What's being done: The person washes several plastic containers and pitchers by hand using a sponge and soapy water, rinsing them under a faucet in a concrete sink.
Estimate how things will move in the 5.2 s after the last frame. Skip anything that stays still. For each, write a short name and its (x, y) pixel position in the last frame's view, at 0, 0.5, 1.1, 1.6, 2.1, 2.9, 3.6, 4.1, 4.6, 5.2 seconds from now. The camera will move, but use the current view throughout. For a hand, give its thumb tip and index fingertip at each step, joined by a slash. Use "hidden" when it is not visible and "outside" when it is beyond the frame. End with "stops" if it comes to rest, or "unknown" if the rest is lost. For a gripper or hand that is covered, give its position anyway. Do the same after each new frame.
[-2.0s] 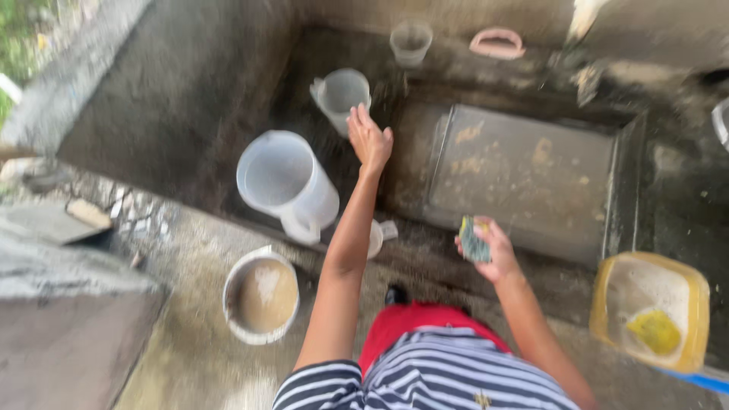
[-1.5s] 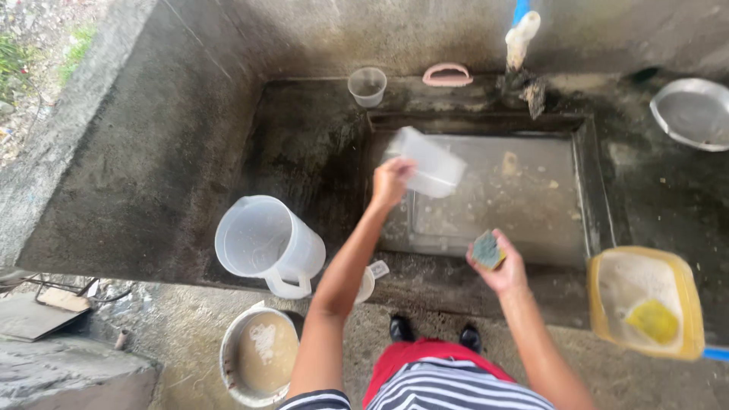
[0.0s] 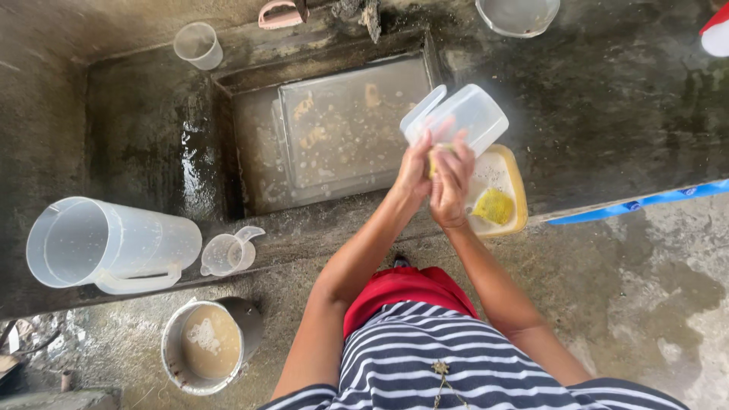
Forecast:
medium clear plastic measuring jug: (458, 123) (421, 165) (349, 136) (332, 149) (289, 151) (313, 174) (308, 156) (302, 127) (290, 143) (306, 156)
yellow and green sponge: (439, 159) (423, 141) (392, 134) (367, 129) (329, 135) (347, 181) (325, 177) (295, 172) (322, 160) (317, 161)
left hand: (426, 133)/(443, 128) (408, 176)/(414, 165) (333, 142)/(337, 141) (318, 162)/(315, 154) (315, 152)/(315, 151) (315, 160)/(311, 161) (310, 181)/(311, 166) (283, 130)/(278, 141) (268, 149)/(244, 121) (306, 180)/(258, 130)
right hand: (442, 170)/(443, 149) (438, 151)/(430, 129) (362, 138)/(359, 127) (381, 110)/(367, 101) (343, 139)/(338, 128) (350, 174)/(352, 167) (347, 191)/(326, 167) (305, 165)/(293, 157) (334, 165)/(319, 159) (339, 156)/(325, 143)

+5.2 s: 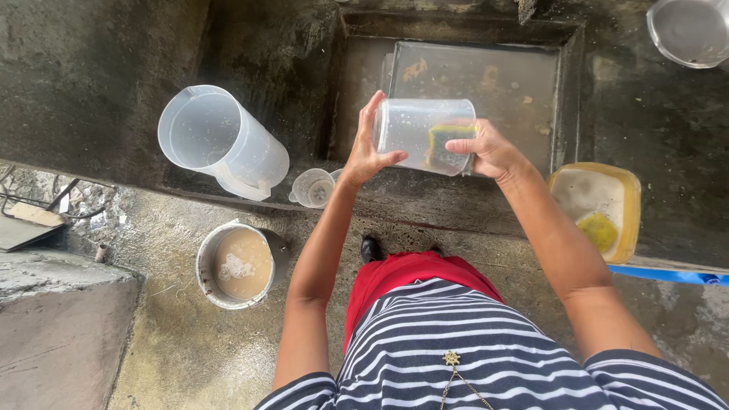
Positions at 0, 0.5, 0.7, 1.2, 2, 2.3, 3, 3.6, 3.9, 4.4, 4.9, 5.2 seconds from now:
medium clear plastic measuring jug: (424, 136) (430, 154) (436, 154) (468, 163) (472, 161) (463, 153) (442, 146) (415, 147) (411, 176) (407, 163) stops
yellow and green sponge: (450, 145) (440, 150) (454, 143) (434, 166) (445, 162) (481, 148) (528, 162) (590, 190) stops
large translucent plastic pitcher: (223, 141) (223, 141) (223, 141) (223, 141) (223, 141) (223, 141) (223, 141) (223, 141) (223, 141) (245, 116) (404, 23) (425, 36)
left hand: (406, 159)/(376, 95) (407, 169)/(391, 120) (418, 173)/(404, 117) (437, 167)/(432, 126) (439, 164)/(434, 120) (435, 164)/(427, 118) (421, 151)/(407, 124) (380, 163)/(365, 135) (257, 185)/(203, 170) (273, 167)/(248, 163) (372, 65)/(373, 65) (393, 75)/(397, 75)
right hand: (452, 146)/(441, 129) (462, 149)/(441, 142) (484, 135)/(466, 129) (468, 156)/(447, 148) (470, 141)/(446, 138) (487, 159)/(463, 128) (541, 166)/(536, 147) (431, 192)/(437, 177) (416, 210)/(413, 207) (406, 181)/(405, 156) outside outside

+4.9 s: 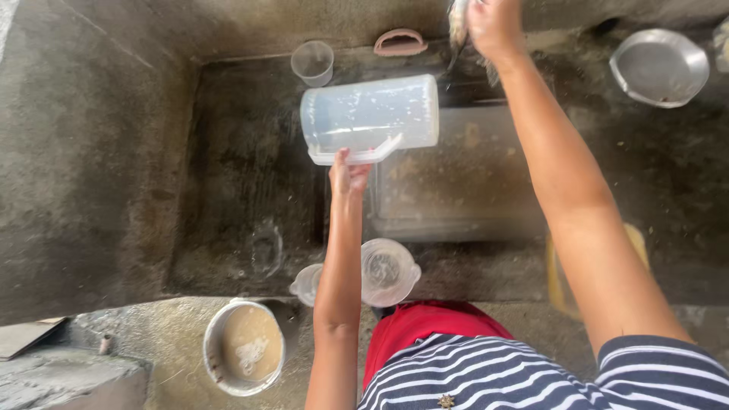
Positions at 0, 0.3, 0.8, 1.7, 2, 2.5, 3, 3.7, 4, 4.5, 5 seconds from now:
large translucent plastic pitcher: (370, 116) (393, 115) (404, 110) (449, 134) (445, 113) (427, 134) (453, 123) (435, 112) (434, 101) (415, 134) (423, 135)
white plastic faucet handle: (473, 3) (496, 11) stops
left hand: (346, 151)/(346, 148) (368, 149)/(373, 146) (389, 141)/(386, 137) (421, 156)/(413, 143) (386, 138)/(370, 121) (372, 155)/(360, 147) (473, 114)/(461, 96) (399, 152)/(417, 147) (407, 149)/(412, 147) (377, 164)/(381, 161) (362, 148)/(367, 152)
right hand: (472, 2)/outside (467, 62)/(468, 44) (429, 101)/(445, 103) (463, 141)/(462, 124) (455, 128)/(463, 121) (463, 136)/(469, 136) (489, 140)/(488, 140) (471, 137)/(463, 141) (450, 110)/(475, 90) (440, 79)/(441, 73) (478, 97)/(454, 103)

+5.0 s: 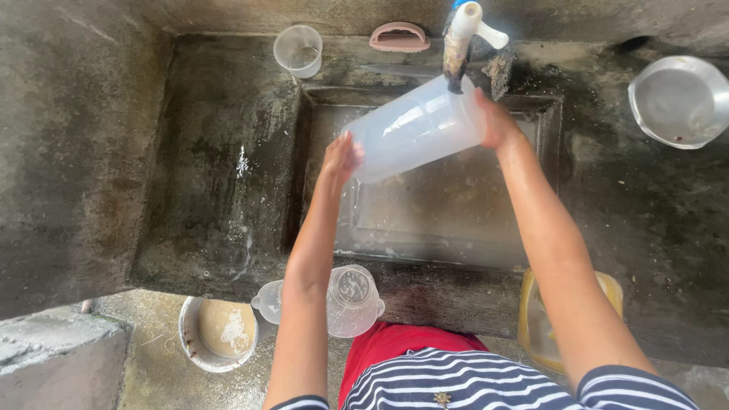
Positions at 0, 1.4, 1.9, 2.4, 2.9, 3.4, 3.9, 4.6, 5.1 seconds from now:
large translucent plastic pitcher: (415, 129) (476, 118) (454, 153) (500, 141) (482, 151) (454, 115) (423, 98) (412, 101) (422, 132)
left hand: (349, 134)/(353, 138) (453, 97)/(448, 106) (423, 122)/(415, 117) (506, 76)/(494, 65) (475, 100)/(466, 87) (400, 94)/(396, 84) (382, 127)/(389, 123) (378, 128)/(387, 125) (344, 166)/(348, 169)
right hand: (478, 92)/(451, 94) (446, 128)/(447, 110) (454, 87)/(470, 92) (538, 77)/(549, 90) (507, 89)/(521, 103) (465, 150)/(471, 142) (465, 143)/(451, 142) (429, 152)/(418, 126) (465, 142)/(466, 139)

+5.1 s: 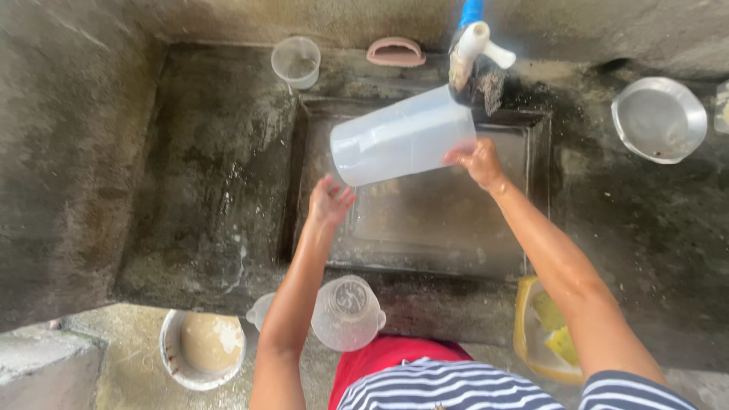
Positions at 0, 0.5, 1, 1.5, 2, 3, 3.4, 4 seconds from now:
large translucent plastic pitcher: (403, 138) (399, 101) (461, 74) (409, 119) (396, 130) (463, 149) (451, 143) (446, 131)
left hand: (326, 173)/(331, 175) (392, 141)/(411, 135) (406, 116)/(419, 112) (356, 140)/(360, 142) (333, 142)/(340, 142) (414, 94)/(405, 91) (447, 74)/(424, 63) (427, 119)/(409, 105)
right hand: (445, 147)/(446, 144) (461, 132)/(453, 135) (456, 128)/(488, 111) (400, 99)/(407, 73) (438, 52)/(429, 56) (502, 119)/(505, 100) (449, 131)/(474, 98) (444, 196)/(439, 182)

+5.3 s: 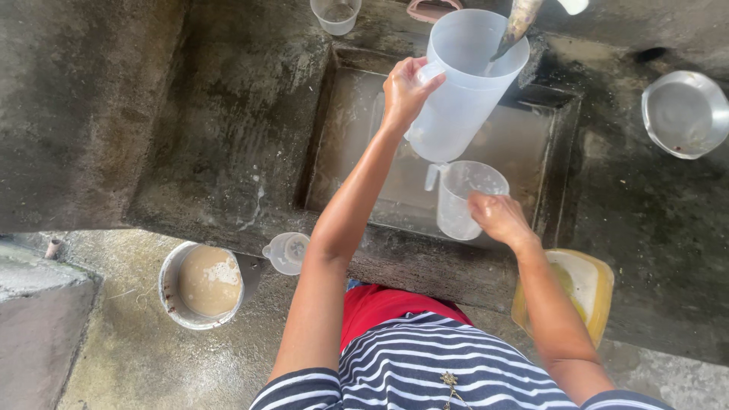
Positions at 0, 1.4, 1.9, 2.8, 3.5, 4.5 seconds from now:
medium clear plastic measuring jug: (468, 198) (332, 181) (370, 176) (463, 62) (460, 78) (474, 93)
large translucent plastic pitcher: (465, 85) (168, 193) (217, 127) (222, 83) stops
left hand: (443, 78)/(430, 66) (243, 160)/(247, 160) (168, 89)/(147, 81) (377, 113)/(364, 90) (429, 82)/(421, 96) (454, 107)/(452, 79)
right hand: (473, 207)/(472, 205) (365, 170)/(362, 168) (397, 161)/(401, 154) (499, 74)/(501, 78) (440, 97)/(453, 70) (456, 95)/(456, 109)

